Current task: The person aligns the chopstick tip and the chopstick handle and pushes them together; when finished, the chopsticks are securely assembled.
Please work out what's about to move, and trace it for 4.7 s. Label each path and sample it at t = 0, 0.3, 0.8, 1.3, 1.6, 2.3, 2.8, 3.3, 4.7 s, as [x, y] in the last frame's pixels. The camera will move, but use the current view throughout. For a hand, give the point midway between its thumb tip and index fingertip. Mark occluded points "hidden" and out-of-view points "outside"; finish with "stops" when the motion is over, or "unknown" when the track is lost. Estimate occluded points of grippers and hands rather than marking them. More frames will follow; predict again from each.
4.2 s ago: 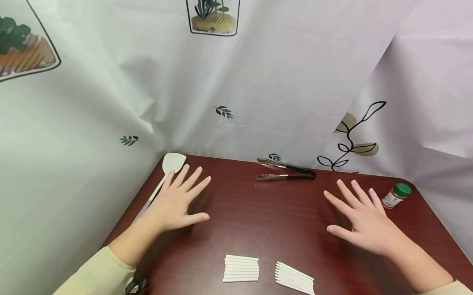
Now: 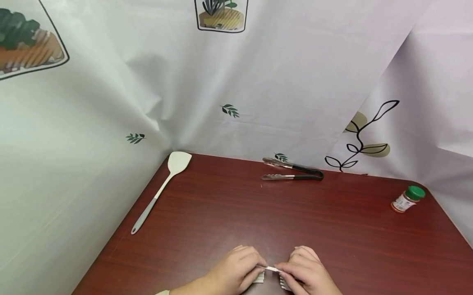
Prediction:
white chopstick handle: [261, 266] [261, 267] [261, 268] [259, 252] [257, 252] [231, 231] [226, 226] stops
white chopstick tip: [286, 274] [286, 271] [286, 274] [292, 248] [278, 227] [238, 203] [229, 200] stops
left hand: [264, 273] [265, 273] [265, 274] [256, 258] [254, 268] [232, 240] [227, 235] [226, 231] [252, 265]
right hand: [277, 276] [275, 276] [274, 278] [289, 251] [279, 223] [234, 196] [223, 198] [224, 195] [275, 246]

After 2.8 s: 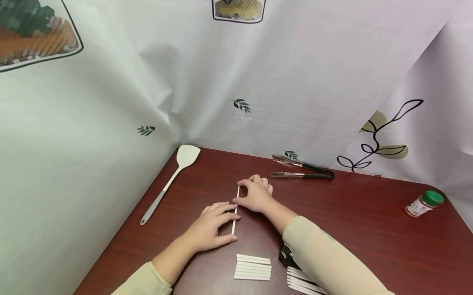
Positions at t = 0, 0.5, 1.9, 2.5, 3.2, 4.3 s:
white chopstick handle: [234, 223] [234, 221] [244, 230] stops
white chopstick handle: [253, 257] [253, 257] [253, 257] [253, 257] [262, 265] [264, 267]
white chopstick tip: [295, 270] [295, 270] [295, 270] [295, 270] [311, 280] [308, 285]
left hand: [235, 232] [234, 228] [260, 264] [264, 269] [262, 270] [267, 271]
right hand: [232, 194] [232, 191] [284, 246] [291, 277] [288, 279] [284, 276]

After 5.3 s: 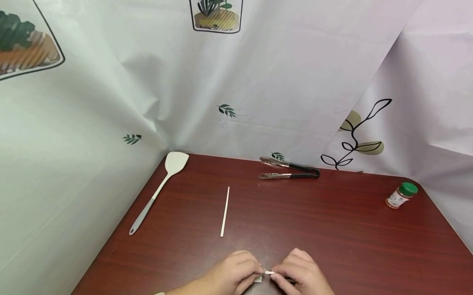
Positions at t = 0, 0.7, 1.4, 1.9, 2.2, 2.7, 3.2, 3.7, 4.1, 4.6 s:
white chopstick handle: [258, 272] [263, 261] [255, 253] [237, 230] [235, 229] stops
white chopstick tip: [285, 277] [290, 259] [267, 219] [245, 203] [240, 202] stops
left hand: [259, 278] [259, 267] [256, 267] [238, 244] [236, 242] [234, 239] [231, 238] [233, 234] [239, 243] [253, 263]
right hand: [269, 280] [277, 261] [266, 211] [242, 202] [238, 201] [235, 200] [233, 199] [246, 214] [265, 235] [275, 253]

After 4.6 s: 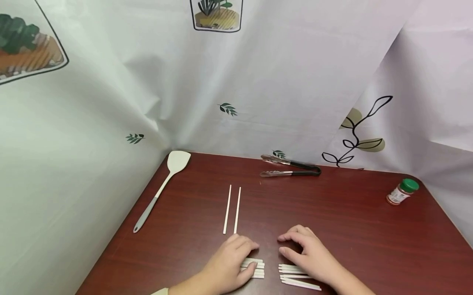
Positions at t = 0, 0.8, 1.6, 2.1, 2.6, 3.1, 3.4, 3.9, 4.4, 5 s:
white chopstick handle: [251, 261] [252, 261] [252, 263] [251, 262] [253, 261] [256, 260] [258, 263] stops
left hand: [255, 260] [256, 268] [255, 270] [255, 270] [256, 267] [260, 265] [260, 268] stops
right hand: [277, 249] [275, 269] [277, 275] [277, 276] [279, 260] [277, 269] [272, 274] [271, 275] [272, 276] [271, 273]

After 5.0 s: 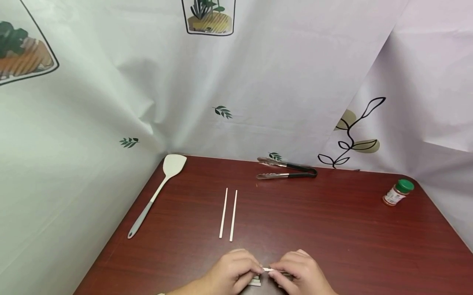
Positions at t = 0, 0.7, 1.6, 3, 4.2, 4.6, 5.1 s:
white chopstick handle: [257, 269] [258, 272] [258, 251] [244, 240] [243, 228] stops
white chopstick tip: [282, 272] [282, 276] [283, 236] [252, 214] [245, 202] stops
left hand: [258, 275] [260, 277] [255, 264] [244, 251] [242, 241] [242, 239] [247, 255]
right hand: [267, 277] [265, 281] [282, 234] [249, 214] [242, 216] [243, 216] [252, 228]

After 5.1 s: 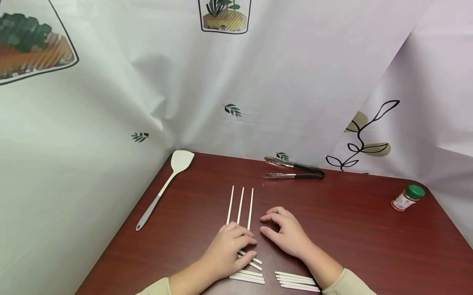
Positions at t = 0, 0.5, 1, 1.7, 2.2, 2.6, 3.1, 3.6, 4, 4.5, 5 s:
white chopstick handle: [250, 256] [250, 256] [250, 256] [256, 259] [256, 260] [256, 259] [256, 259] [256, 254] [261, 259] [265, 262] [265, 261]
white chopstick tip: [293, 275] [293, 275] [293, 275] [292, 271] [292, 269] [292, 269] [293, 266] [294, 258] [291, 262] [287, 269] [287, 267]
left hand: [253, 253] [257, 266] [258, 269] [256, 265] [257, 266] [256, 265] [255, 264] [256, 259] [261, 265] [264, 269] [265, 269]
right hand: [258, 227] [272, 253] [274, 275] [277, 277] [277, 277] [277, 277] [278, 274] [278, 262] [274, 264] [271, 270] [271, 269]

